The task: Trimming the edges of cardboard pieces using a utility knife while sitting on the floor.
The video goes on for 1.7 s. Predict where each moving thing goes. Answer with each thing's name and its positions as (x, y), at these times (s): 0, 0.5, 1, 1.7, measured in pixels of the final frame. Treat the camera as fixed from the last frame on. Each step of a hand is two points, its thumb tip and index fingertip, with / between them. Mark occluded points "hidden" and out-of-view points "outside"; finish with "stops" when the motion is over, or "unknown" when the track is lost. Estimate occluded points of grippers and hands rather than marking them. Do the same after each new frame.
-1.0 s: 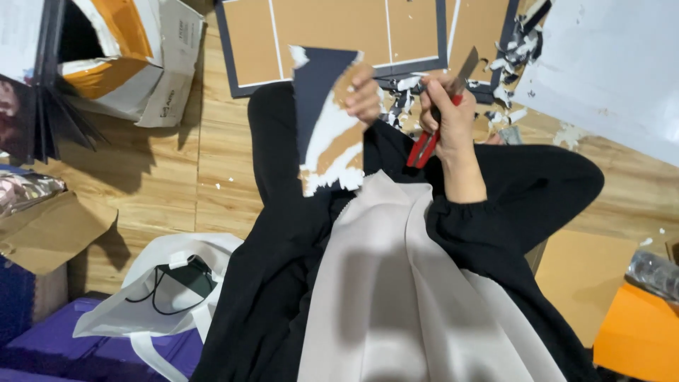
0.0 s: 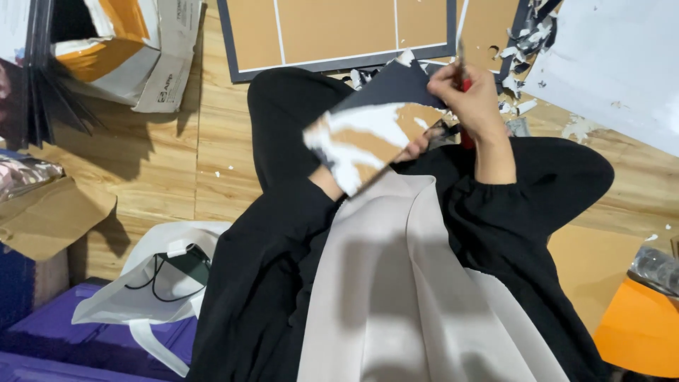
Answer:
small black cardboard piece with peeled patches: (373, 125) (365, 16) (371, 29) (378, 46)
red utility knife: (464, 85) (448, 77) (419, 83) (428, 74)
left hand: (396, 106)/(430, 111) (343, 45)/(339, 39) unknown
right hand: (433, 86)/(434, 78) (433, 74)/(445, 64) (413, 92)/(421, 64) (416, 76)/(419, 50)

